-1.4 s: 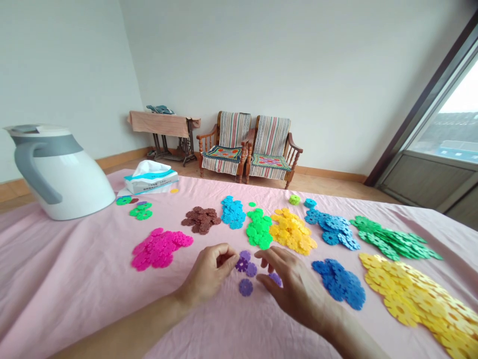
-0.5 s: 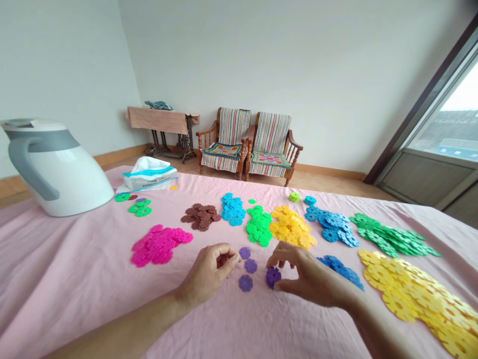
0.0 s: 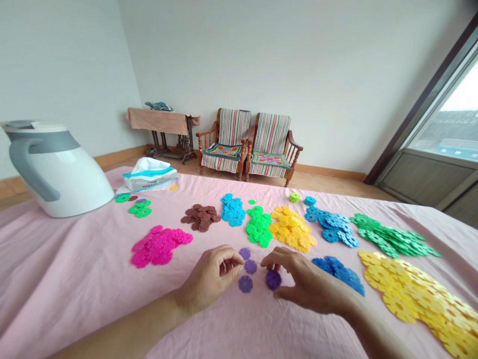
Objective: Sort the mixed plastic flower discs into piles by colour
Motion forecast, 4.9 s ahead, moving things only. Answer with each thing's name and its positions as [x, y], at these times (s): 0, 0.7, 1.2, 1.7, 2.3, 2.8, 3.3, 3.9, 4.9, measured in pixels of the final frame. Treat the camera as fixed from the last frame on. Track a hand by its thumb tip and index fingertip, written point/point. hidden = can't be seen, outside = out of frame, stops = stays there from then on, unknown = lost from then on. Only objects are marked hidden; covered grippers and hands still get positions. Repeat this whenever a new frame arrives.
purple flower disc: [246, 284] [244, 273] [253, 280] [275, 274] [273, 279] [273, 279] [273, 279] hidden hidden
purple flower disc: [250, 266] [250, 266] [250, 266] [250, 266] [250, 266] [251, 268] [243, 268] [254, 277] [264, 293]
purple flower disc: [244, 253] [244, 253] [244, 253] [244, 253] [244, 253] [244, 253] [244, 253] [244, 253] [249, 265]
left hand: [243, 266]/[245, 270] [247, 262]/[247, 265] [256, 274]/[253, 264] [241, 252]/[238, 253] [250, 280]/[265, 267] [250, 283]/[258, 267] [247, 262]/[249, 264] [256, 270]/[253, 258] [249, 266]/[255, 273]
right hand: [283, 293]/[264, 270] [263, 278]/[254, 265] [255, 296]/[244, 272] [283, 286]/[270, 271] [276, 266]/[270, 259] [275, 257]/[270, 257] [268, 267]/[262, 261] [256, 284]/[256, 283] [266, 307]/[262, 294]

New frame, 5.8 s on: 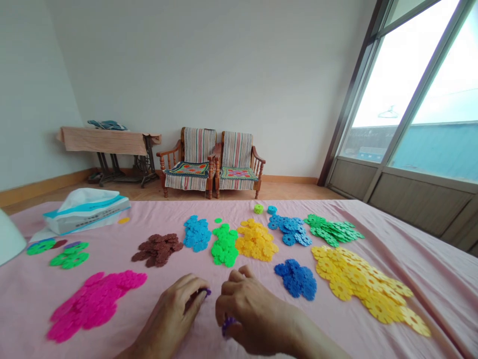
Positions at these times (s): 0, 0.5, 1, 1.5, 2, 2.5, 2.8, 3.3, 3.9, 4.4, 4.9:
purple flower disc: [228, 323] [246, 284] [239, 299] [239, 299] [239, 299] [239, 299] hidden hidden hidden hidden hidden
purple flower disc: [207, 292] [205, 292] [203, 293] [202, 297] [201, 300] [228, 293] [237, 294] [239, 295] [239, 295] hidden hidden
stack of purple flower discs: [227, 329] [227, 329] [227, 329] [227, 329] [227, 329] [227, 329] [227, 329] [227, 329] [227, 329] [228, 306] [228, 306]
left hand: [208, 291]/[213, 295] [203, 292]/[209, 292] [204, 300]/[213, 287] [204, 302]/[209, 295] [201, 304]/[206, 301] [227, 301]/[233, 292] [239, 302]/[245, 292] [226, 306]/[230, 313] [218, 302]/[230, 304] [211, 285]/[217, 286] [210, 286]/[216, 286]
right hand: [228, 337]/[223, 332] [248, 278]/[249, 280] [248, 283]/[247, 285] [245, 291]/[247, 302] [243, 266]/[249, 279] [244, 264]/[249, 277] [246, 266]/[248, 276] [261, 301]/[256, 309] [256, 303]/[245, 285] [240, 313]/[233, 298] [242, 307]/[237, 301]

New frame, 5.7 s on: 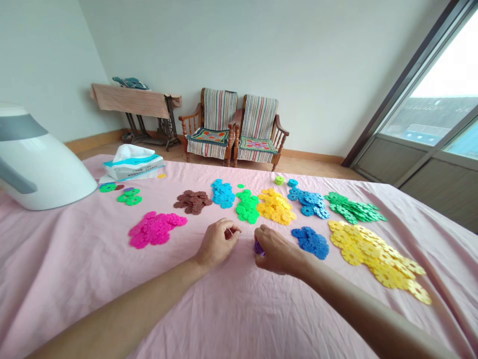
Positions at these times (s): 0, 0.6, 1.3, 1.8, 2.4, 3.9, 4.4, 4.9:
stack of purple flower discs: [258, 246] [264, 213] [257, 182] stops
purple flower disc: hidden [257, 246] [257, 246] [257, 246] [257, 246] [258, 178] [258, 181] hidden
right hand: [261, 254]/[258, 249] [264, 223]/[264, 219] [254, 183]/[254, 181] [263, 185]/[257, 179] [263, 179]/[258, 177] [259, 175]/[260, 175] [262, 174]/[264, 172] [252, 181]/[257, 177]

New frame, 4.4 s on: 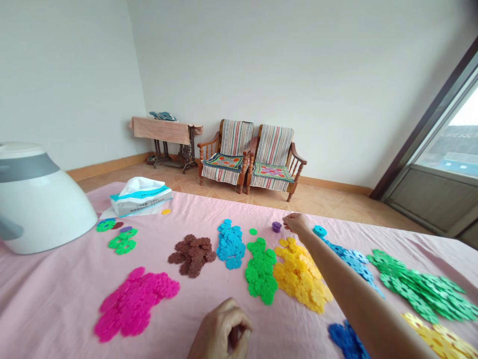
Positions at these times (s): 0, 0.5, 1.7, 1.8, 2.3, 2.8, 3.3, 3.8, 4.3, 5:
pile of dark blue flower discs: [347, 340] [347, 340] [347, 340] [347, 340] [347, 340] [347, 340] [347, 340] [347, 340] [340, 329] outside
left hand: [238, 337]/[250, 341] [238, 337]/[250, 342] [238, 337]/[250, 343] [238, 337]/[250, 342] [239, 338]/[252, 341] [244, 341]/[258, 343] [257, 357]/outside [259, 355]/outside [255, 351]/outside [252, 351]/[269, 352]
right hand: [281, 216]/[283, 213] [270, 225]/[275, 220] [285, 229]/[280, 223] [284, 228]/[279, 223] [276, 248]/[272, 245] [271, 336]/[264, 345] [276, 338]/[266, 341] [299, 338]/[293, 332] outside/[351, 319] outside/[293, 342]

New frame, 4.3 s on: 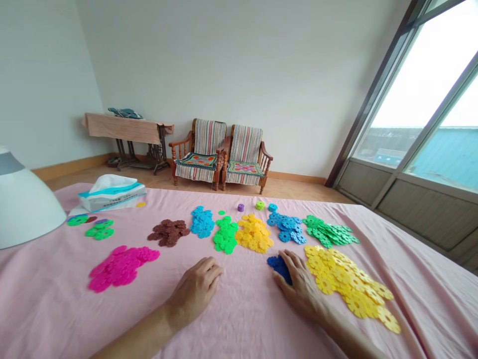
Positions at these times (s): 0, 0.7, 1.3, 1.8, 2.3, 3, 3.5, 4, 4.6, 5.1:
pile of dark blue flower discs: [280, 267] [246, 287] [204, 284] [207, 291] stops
dark blue flower disc: hidden [239, 261] [218, 256] [227, 263] [237, 269] [237, 271] [237, 273] [237, 273] [237, 273] hidden
dark blue flower disc: hidden hidden hidden hidden hidden [224, 283] [244, 260] [238, 271] [236, 267] [240, 269]
left hand: [215, 277]/[224, 281] [213, 276]/[224, 274] [198, 262]/[210, 260] [196, 271]/[211, 261] [196, 274]/[200, 269] stops
right hand: [279, 274]/[280, 253] [245, 293]/[239, 266] [205, 293]/[196, 269] [221, 264]/[209, 257] [239, 271]/[233, 270] [229, 302]/[219, 289] [244, 256]/[245, 258] [238, 271]/[235, 271] [240, 265]/[239, 267] [245, 264]/[244, 267]

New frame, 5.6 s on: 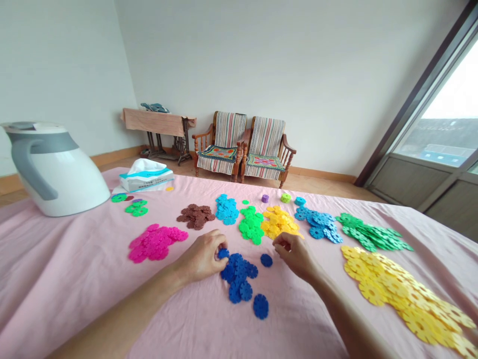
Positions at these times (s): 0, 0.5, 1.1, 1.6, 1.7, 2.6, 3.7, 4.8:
dark blue flower disc: [223, 254] [260, 251] [264, 258] [264, 258] [264, 258] hidden hidden hidden
dark blue flower disc: [261, 306] [261, 306] [261, 306] [263, 305] [262, 305] [268, 257] stops
left hand: [223, 258]/[227, 254] [262, 258]/[268, 250] [263, 263]/[269, 260] [258, 316]/[266, 305] [257, 315]/[266, 305] [266, 262]/[270, 254] [253, 255]/[257, 259] [261, 246]/[261, 245]
right hand: [279, 247]/[275, 249] [282, 242]/[280, 245] [282, 242]/[280, 245] [281, 241]/[279, 244] [281, 241]/[279, 244] [282, 242]/[279, 245] [282, 261]/[280, 265] [283, 256]/[281, 261]

